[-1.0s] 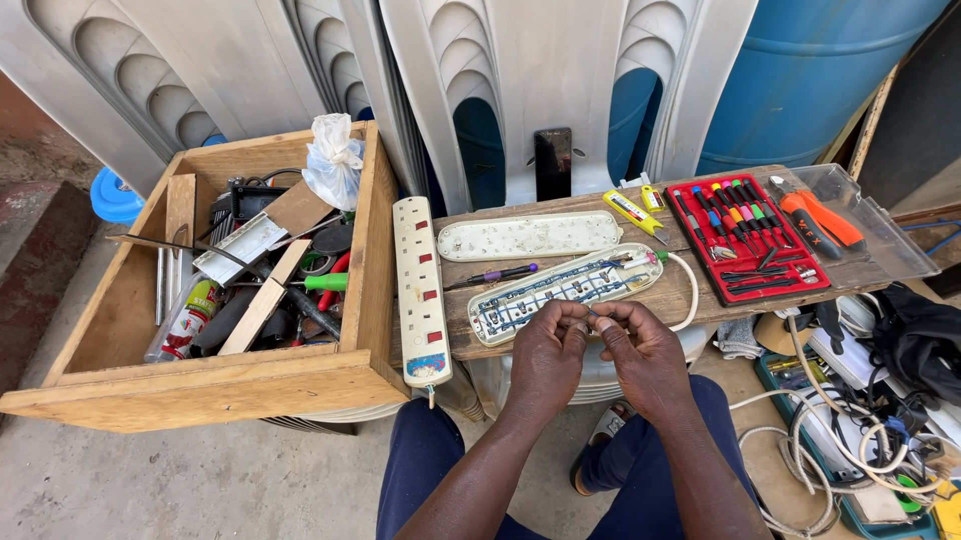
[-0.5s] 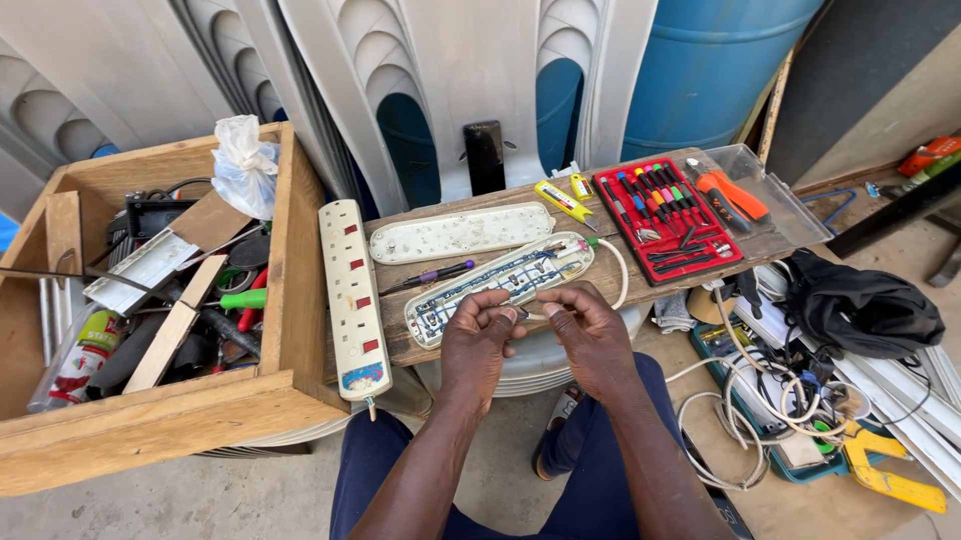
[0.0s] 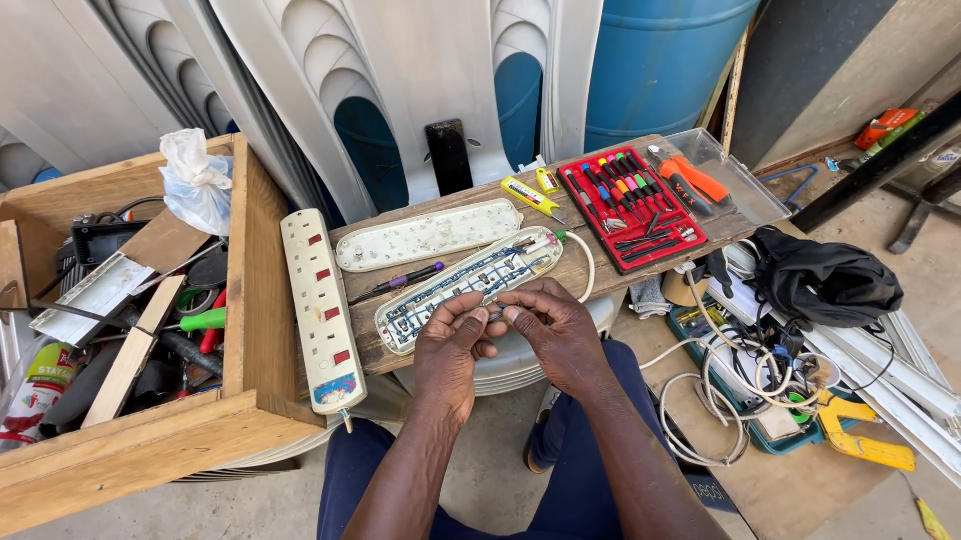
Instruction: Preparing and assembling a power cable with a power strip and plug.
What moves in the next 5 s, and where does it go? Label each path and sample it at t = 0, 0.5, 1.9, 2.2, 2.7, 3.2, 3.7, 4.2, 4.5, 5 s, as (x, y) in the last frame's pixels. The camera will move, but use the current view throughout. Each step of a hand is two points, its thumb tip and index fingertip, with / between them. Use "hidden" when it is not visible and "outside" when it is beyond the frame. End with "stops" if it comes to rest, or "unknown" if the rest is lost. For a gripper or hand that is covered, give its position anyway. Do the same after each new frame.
white plug cable with blue tape: (763, 382) (763, 382) (806, 312) (787, 352) (758, 370) (732, 380) (887, 357) (860, 280) (743, 199) (630, 164)
short white power strip cord: (589, 278) (589, 275) (610, 282) (605, 282) (606, 284) (605, 284) (612, 271) stops
left hand: (480, 314)/(481, 299) (488, 314)/(491, 298) (528, 296)/(524, 283) (527, 312)/(519, 294) (542, 329)/(535, 309) (546, 333)/(542, 314) (611, 311)/(614, 298) (558, 306)/(567, 296) (552, 315)/(556, 304) (540, 311)/(539, 297)
right hand: (512, 303)/(501, 294) (508, 310)/(504, 296) outside outside (844, 326)/(848, 345) (777, 385)/(772, 384) (941, 252)/(893, 271) outside/(956, 76) outside outside

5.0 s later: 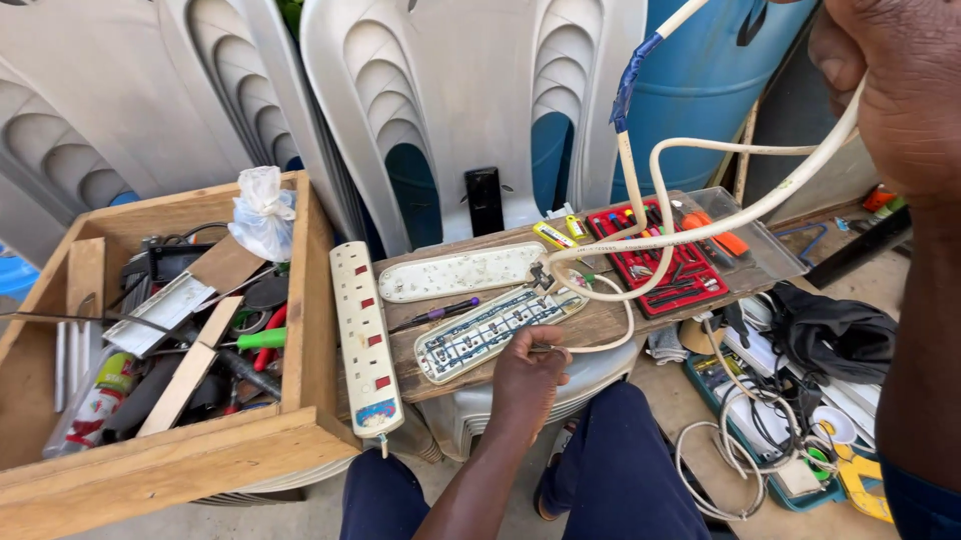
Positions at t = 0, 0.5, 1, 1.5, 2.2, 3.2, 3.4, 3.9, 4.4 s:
white power strip with red switches: (365, 337) (365, 337) (365, 337) (365, 337) (365, 337) (410, 301) (523, 265) (819, 295) (823, 378)
white plug cable with blue tape: (676, 225) (924, 334) (826, 392) (776, 418) hidden (799, 447) stops
left hand: (565, 350)/(564, 336) (567, 340)/(562, 322) (560, 342)/(564, 326) (561, 349)/(558, 333) (526, 359)/(530, 344) (357, 338)/(360, 312) (374, 329)/(369, 302) (646, 340)/(652, 323) (677, 366)/(680, 349)
right hand: outside/(846, 53) outside (915, 341)/(910, 340) (806, 375)/(857, 379) (615, 339)/(612, 352) (468, 388)/(477, 390) (595, 362)/(592, 358) (843, 403)/(831, 401) (873, 455)/(861, 454)

